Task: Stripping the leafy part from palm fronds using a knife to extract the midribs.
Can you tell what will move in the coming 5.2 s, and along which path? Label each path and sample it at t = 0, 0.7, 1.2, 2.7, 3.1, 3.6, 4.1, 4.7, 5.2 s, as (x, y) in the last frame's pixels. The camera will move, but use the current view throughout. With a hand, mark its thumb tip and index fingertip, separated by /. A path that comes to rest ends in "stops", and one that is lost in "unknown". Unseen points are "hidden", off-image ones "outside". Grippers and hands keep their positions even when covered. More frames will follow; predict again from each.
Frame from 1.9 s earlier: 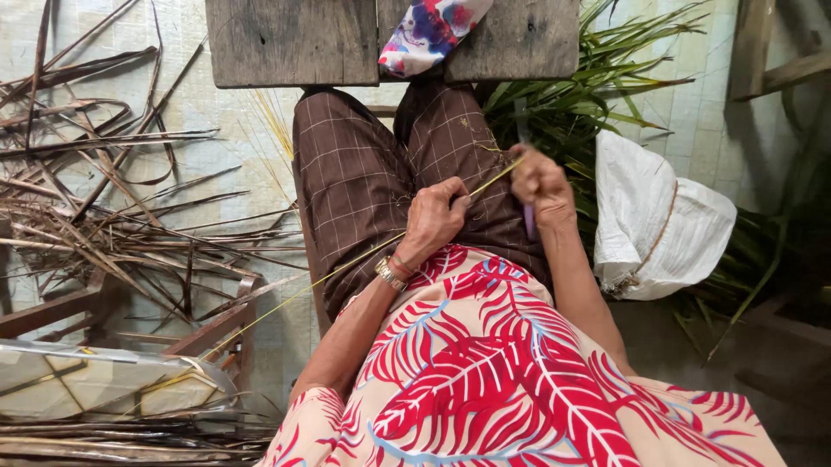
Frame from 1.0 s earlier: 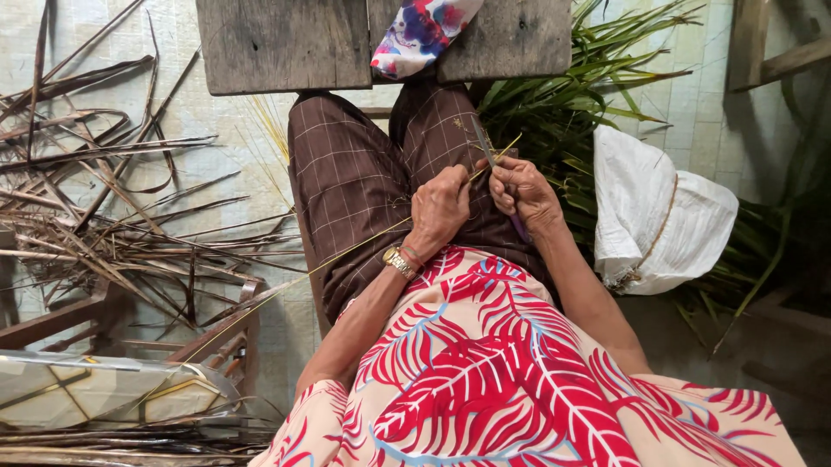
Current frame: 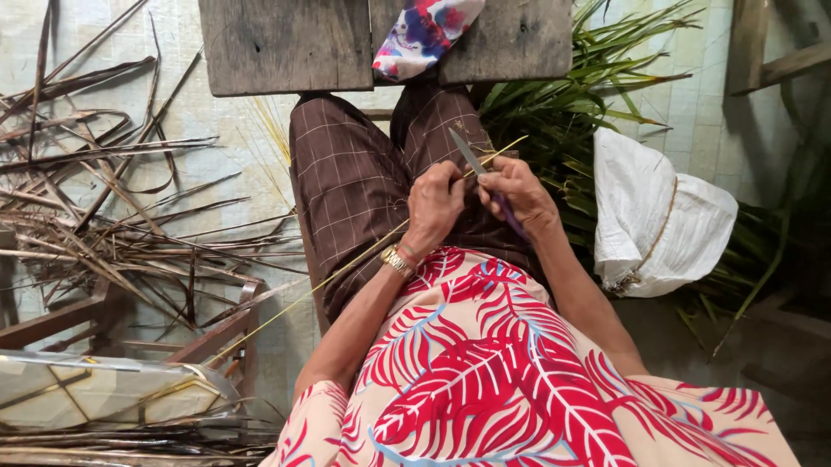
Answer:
purple-handled knife: (487, 180) (491, 178) (492, 178) (493, 181) (499, 179) (521, 177) (526, 190) (532, 191) (571, 170)
thin yellow palm midrib: (364, 254) (366, 268) (357, 276) (380, 262) (359, 276) (332, 236) (458, 134) (380, 35) (575, 11)
left hand: (462, 182)/(459, 180) (469, 188)/(468, 189) (455, 205)/(454, 205) (474, 191)/(471, 189) (454, 212)/(453, 211) (403, 193)/(402, 191) (457, 160)/(488, 138) (530, 169)/(525, 164) (499, 167)/(504, 142)
right hand: (479, 178)/(475, 166) (485, 175)/(480, 164) (486, 175)/(481, 169) (488, 181)/(480, 169) (492, 173)/(486, 169) (515, 167)/(511, 169) (519, 182)/(516, 185) (521, 178)/(518, 176) (565, 167)/(554, 142)

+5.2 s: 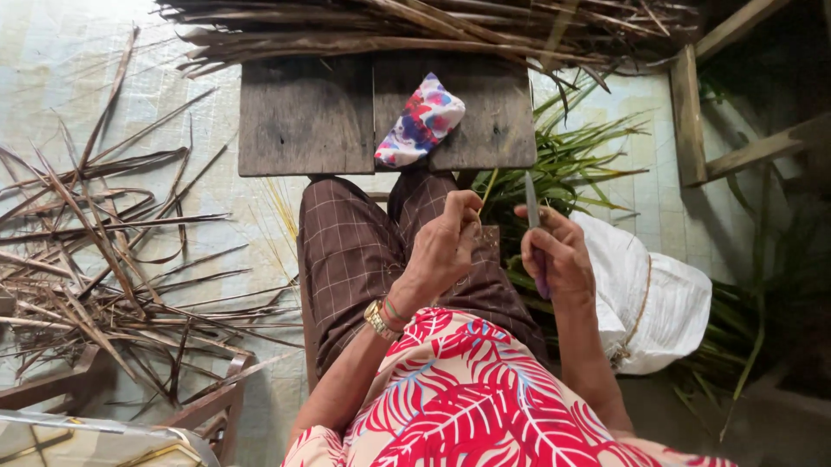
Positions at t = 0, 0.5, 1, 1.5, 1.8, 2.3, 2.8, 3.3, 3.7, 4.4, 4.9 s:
purple-handled knife: (535, 233) (539, 218) (503, 244) (530, 233) (586, 209) (493, 250) (522, 240) (544, 229) (503, 244) (518, 235) (500, 251)
thin yellow palm midrib: (519, 117) (596, 162) (599, 170) (592, 178) (615, 184) (600, 167) (581, 185) (570, 197) (569, 182) stops
left hand: (474, 228)/(475, 207) (474, 246)/(482, 245) (481, 250)/(489, 256) (470, 261)/(476, 275) (443, 276)/(453, 280) (473, 247)/(474, 246) (449, 269)/(451, 266) (419, 279)/(420, 278) (437, 264)/(439, 265) (432, 277)/(436, 284) (447, 270)/(448, 272)
right hand: (529, 230)/(520, 212) (533, 211)/(526, 198) (498, 242)/(490, 234) (525, 230)/(516, 225) (583, 200)/(571, 197) (487, 250)/(483, 234) (518, 232)/(505, 222) (544, 220)/(529, 210) (495, 241)/(485, 229) (515, 230)/(504, 222) (496, 246)/(488, 239)

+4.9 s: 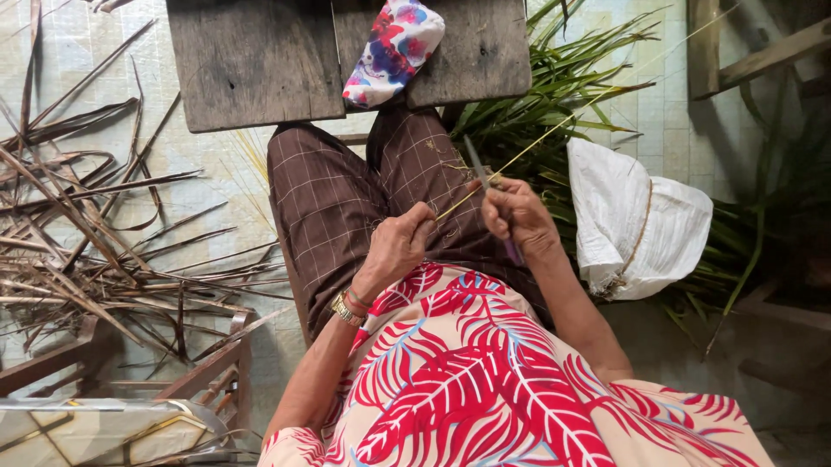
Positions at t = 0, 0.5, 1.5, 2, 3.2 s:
purple-handled knife: (491, 197) (526, 175) (532, 173) (603, 178) (560, 230)
thin yellow palm midrib: (571, 117) (559, 132) (551, 141) (477, 168) (253, 239)
left hand: (433, 224)/(434, 226) (417, 236)/(419, 237) (411, 242)/(409, 242) (309, 220)/(313, 220) (300, 301)/(295, 293)
right hand: (486, 192)/(478, 185) (523, 163)/(507, 158) (528, 159)/(513, 155) (612, 136)/(601, 128) (551, 201)/(544, 198)

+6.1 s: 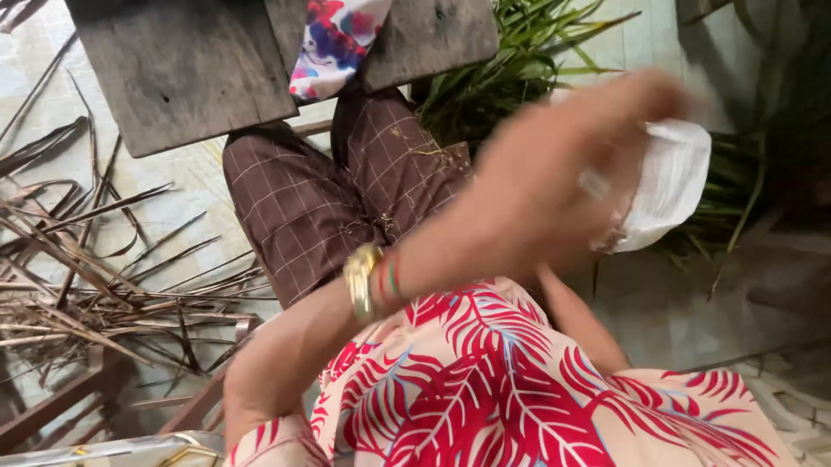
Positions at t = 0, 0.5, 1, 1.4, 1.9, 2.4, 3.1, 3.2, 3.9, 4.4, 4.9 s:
purple-handled knife: hidden (516, 211) (510, 197) (503, 202) (544, 177) (539, 163) (516, 133) (501, 145) (463, 231) (456, 241) (458, 237)
green palm leaflet with midrib: hidden hidden (551, 190) (542, 193) (561, 173) (572, 161) (541, 90) (512, 76) (500, 45) (491, 51) (489, 53)
left hand: (643, 34)/(659, 20) (456, 158)/(459, 149) (455, 152)/(461, 144) (455, 155)/(461, 148) (455, 150)/(459, 145) (514, 175)/(495, 210) (418, 180)/(427, 181) (396, 177)/(406, 180) (401, 183)/(399, 184) stops
right hand: (487, 222)/(485, 221) (508, 215)/(507, 211) (495, 194)/(501, 203) (487, 192)/(491, 199) (533, 165)/(533, 172) (509, 164)/(517, 175) (485, 147)/(485, 154) (487, 159)/(482, 153) (455, 244)/(452, 247) (453, 257)/(452, 257) (457, 252)/(450, 252)

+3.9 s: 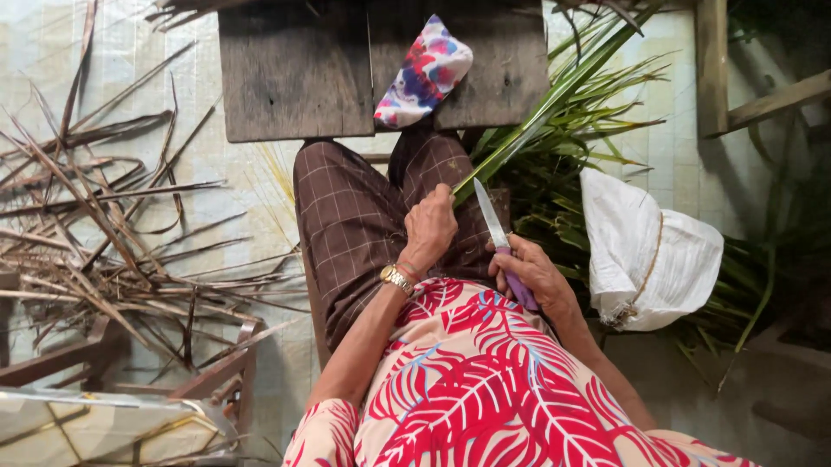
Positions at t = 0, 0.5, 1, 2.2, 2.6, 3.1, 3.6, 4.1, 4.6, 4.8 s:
purple-handled knife: (503, 244) (494, 252) (496, 250) (536, 164) (559, 160) (511, 179) (545, 158) (575, 161) (626, 171) (659, 202)
green palm leaflet with midrib: (558, 101) (550, 104) (549, 105) (568, 121) (563, 144) (497, 176) (449, 205) (441, 200) (403, 189) (396, 166)
left hand: (450, 199)/(448, 200) (453, 197)/(448, 201) (453, 198)/(449, 201) (461, 210)/(455, 215) (423, 222)/(418, 227) (472, 202)/(478, 192) (404, 234)/(412, 230) (393, 218)/(391, 225) (344, 207)/(346, 218) (318, 188)/(323, 201)
right hand: (493, 254)/(489, 258) (490, 265)/(488, 266) (493, 263)/(486, 262) (540, 180)/(540, 159) (555, 173)/(562, 155) (510, 195)/(513, 173) (543, 174)/(552, 156) (572, 173)/(580, 160) (622, 182)/(628, 173) (653, 203)/(661, 196)

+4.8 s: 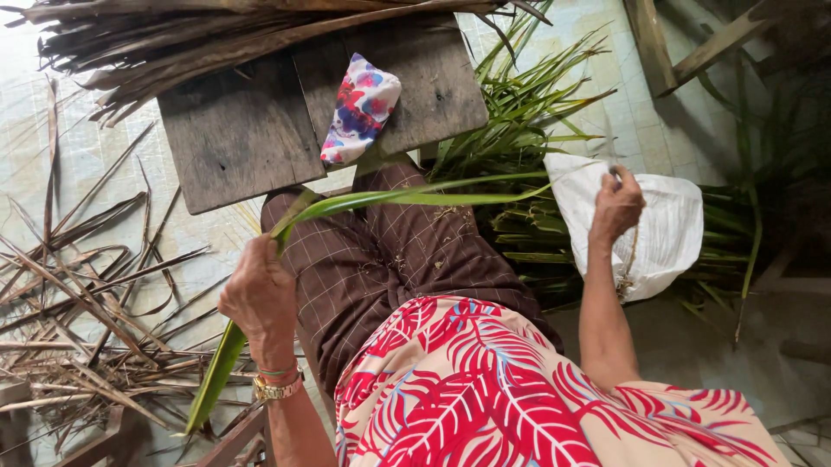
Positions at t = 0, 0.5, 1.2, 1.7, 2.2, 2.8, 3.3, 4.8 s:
purple-handled knife: (614, 173) (525, 185) (518, 167) (544, 167) (531, 177) (558, 130) (536, 147) (456, 224)
green palm leaflet with midrib: (331, 205) (467, 122) (492, 160) (464, 136) (506, 113) (447, 127) (448, 127) (477, 142)
green leaf blade strip: hidden hidden hidden (506, 179) (510, 182) (534, 133) hidden hidden
left hand: (267, 241)/(276, 252) (447, 163)/(453, 167) (462, 209)/(460, 199) (456, 201)/(458, 197) (475, 217)/(484, 217) (423, 200)/(430, 192) (420, 212)/(425, 207) (444, 216)/(448, 219)
right hand: (609, 174)/(614, 166) (510, 194)/(497, 190) (489, 165)/(498, 187) (519, 163)/(525, 185) (508, 177)/(517, 188) (547, 117)/(551, 127) (528, 137)/(527, 136) (453, 223)/(450, 212)

